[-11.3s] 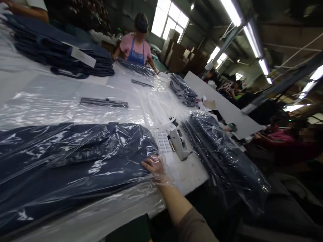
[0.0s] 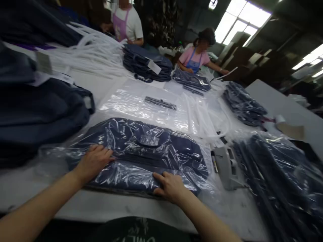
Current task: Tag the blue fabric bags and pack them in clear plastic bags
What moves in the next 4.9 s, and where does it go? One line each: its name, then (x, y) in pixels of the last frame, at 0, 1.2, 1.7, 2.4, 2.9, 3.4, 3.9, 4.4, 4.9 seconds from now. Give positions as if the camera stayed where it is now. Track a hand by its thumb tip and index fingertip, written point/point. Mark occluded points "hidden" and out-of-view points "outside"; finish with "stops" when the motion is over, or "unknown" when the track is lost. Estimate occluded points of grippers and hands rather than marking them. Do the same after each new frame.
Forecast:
blue fabric bag: (141, 156) hidden hidden (130, 164) (115, 160) (133, 161) (131, 143) (156, 5) (117, 185)
clear plastic bag: (137, 158) hidden hidden (128, 165) (114, 162) (130, 162) (130, 144) outside (111, 183)
piece of clear tape: hidden hidden (242, 188) (104, 161) (116, 148) hidden hidden hidden hidden
right hand: (153, 192)/(153, 174) (246, 176)/(247, 173) (244, 186)/(245, 196) (109, 161)/(116, 161) (122, 141)/(128, 138) (167, 183)/(161, 184) (178, 138)/(185, 137) (182, 96)/(184, 72) (90, 205)/(91, 193)

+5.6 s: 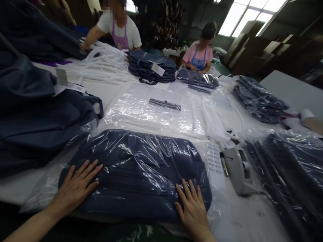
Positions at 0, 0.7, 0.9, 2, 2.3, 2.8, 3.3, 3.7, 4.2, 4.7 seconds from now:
blue fabric bag: (139, 175) (145, 181) (144, 183) (225, 179) stops
clear plastic bag: (134, 175) (145, 181) (144, 183) (221, 179) stops
sheet of barcode labels: (215, 163) (215, 163) (215, 163) (213, 167) (228, 170) (230, 189) (234, 179) (233, 177) (236, 176) (235, 171)
small barcode sticker: hidden hidden hidden hidden hidden (240, 204) (242, 201) (240, 203) (245, 199) (259, 203)
left hand: (95, 181)/(100, 167) (147, 151)/(140, 150) (147, 155)/(139, 153) (186, 167)/(180, 170) (227, 180)/(223, 189) (234, 185)/(236, 190) (231, 188)/(235, 190) (234, 186)/(237, 190) (230, 183)/(233, 185) (228, 195)/(226, 182)
right hand: (178, 202)/(176, 186) (179, 199)/(177, 187) (178, 199)/(178, 187) (219, 200)/(218, 197) (249, 210)/(246, 203) (270, 225)/(268, 207) (245, 206)/(244, 201) (240, 202)/(241, 195) (248, 203)/(245, 200) (264, 209)/(259, 206)

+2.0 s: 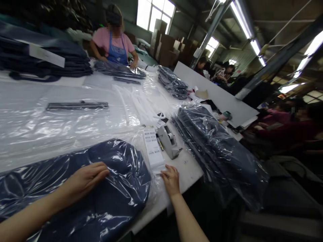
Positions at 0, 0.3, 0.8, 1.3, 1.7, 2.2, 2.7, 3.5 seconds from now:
sheet of barcode labels: (153, 149) (157, 148) (161, 162) (159, 154) (157, 153) (157, 151) (154, 149) (129, 155)
small barcode sticker: hidden hidden (167, 169) (166, 167) (165, 170) (165, 166) (169, 164) (26, 205)
left hand: (110, 172)/(107, 179) (154, 158)/(155, 166) (160, 158)/(164, 160) (158, 162)/(162, 161) (160, 159)/(163, 160) (157, 158)/(161, 158) (155, 171)/(155, 160) outside/(13, 228)
right hand: (162, 173)/(161, 172) (173, 169)/(171, 166) (179, 173)/(180, 160) (167, 170)/(165, 167) (165, 169)/(164, 163) (168, 167)/(165, 167) (172, 166)/(169, 165) (28, 202)/(28, 187)

